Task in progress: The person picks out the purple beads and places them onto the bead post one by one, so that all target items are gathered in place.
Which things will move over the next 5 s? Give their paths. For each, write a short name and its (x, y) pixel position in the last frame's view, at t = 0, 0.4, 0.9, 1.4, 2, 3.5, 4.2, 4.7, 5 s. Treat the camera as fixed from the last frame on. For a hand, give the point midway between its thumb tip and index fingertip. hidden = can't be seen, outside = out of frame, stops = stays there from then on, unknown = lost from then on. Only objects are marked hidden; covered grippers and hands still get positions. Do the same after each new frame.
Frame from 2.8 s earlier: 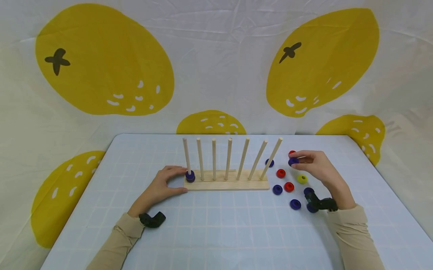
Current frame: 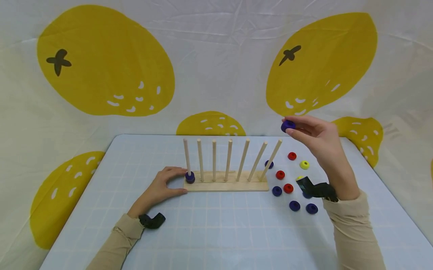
purple bead: (288, 126) (277, 121) (262, 116) (245, 112) (221, 110) (185, 137) (186, 140) stops
right hand: (289, 125) (278, 120) (262, 114) (243, 111) (218, 108) (183, 137) (183, 142) stops

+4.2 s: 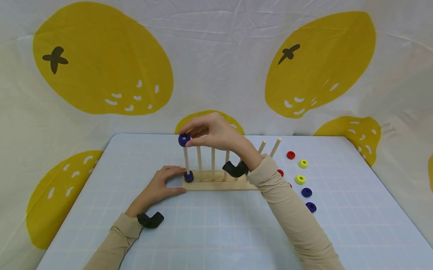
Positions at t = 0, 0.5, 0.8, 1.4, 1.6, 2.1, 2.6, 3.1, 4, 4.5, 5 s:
purple bead: (185, 140) (184, 140) (184, 141) (188, 172) stops
right hand: (182, 140) (181, 140) (182, 140) (182, 140) (183, 137) (192, 124) (214, 121) (251, 119) (297, 128) (274, 150) (268, 162)

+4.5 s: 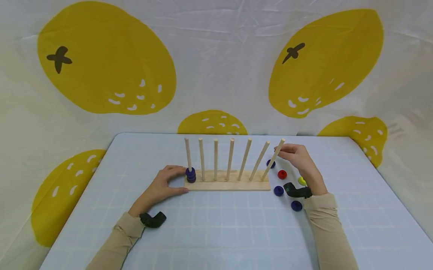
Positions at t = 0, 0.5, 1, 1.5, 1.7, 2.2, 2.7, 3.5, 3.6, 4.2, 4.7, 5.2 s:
purple bead: (271, 164) (270, 164) (273, 166) (273, 165) (275, 164) (277, 160) (282, 152) (285, 139) (286, 138) (287, 129) (281, 120) (267, 114)
right hand: (277, 150) (271, 163) (270, 168) (271, 167) (273, 167) (276, 161) (280, 153) (284, 138) (285, 136) (285, 126) (278, 118) (264, 112)

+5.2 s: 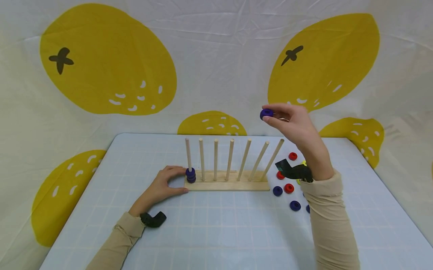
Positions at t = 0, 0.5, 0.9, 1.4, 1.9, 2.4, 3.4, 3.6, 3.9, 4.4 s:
purple bead: (267, 115) (248, 111) (232, 109) (207, 112) (192, 122) (188, 134) (190, 140) (192, 167) stops
right hand: (264, 113) (245, 110) (228, 108) (204, 111) (190, 122) (185, 135) (185, 142) (185, 140) (184, 139) (187, 135)

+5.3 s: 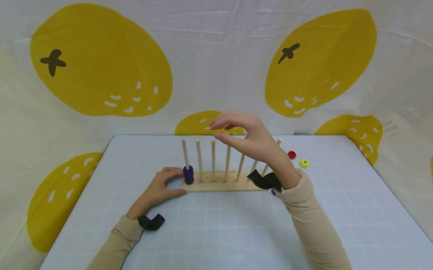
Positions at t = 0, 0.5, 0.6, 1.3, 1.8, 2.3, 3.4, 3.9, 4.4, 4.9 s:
purple bead: (308, 193) (308, 193) (308, 193) (308, 193) (308, 193) (308, 193) (308, 194) (310, 192) (312, 188) (312, 181)
right hand: (213, 134) (253, 140) (263, 141) (322, 150) (319, 170) (312, 188) (308, 194) (310, 191) (312, 186) (311, 180)

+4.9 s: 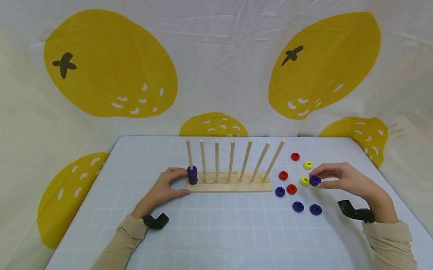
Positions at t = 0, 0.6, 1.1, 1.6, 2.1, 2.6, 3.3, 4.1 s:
purple bead: (315, 181) (315, 169) (312, 158) (305, 151) (295, 142) (283, 134) (260, 129) (229, 124)
right hand: (315, 181) (316, 170) (313, 158) (307, 152) (297, 141) (284, 133) (260, 128) (228, 123)

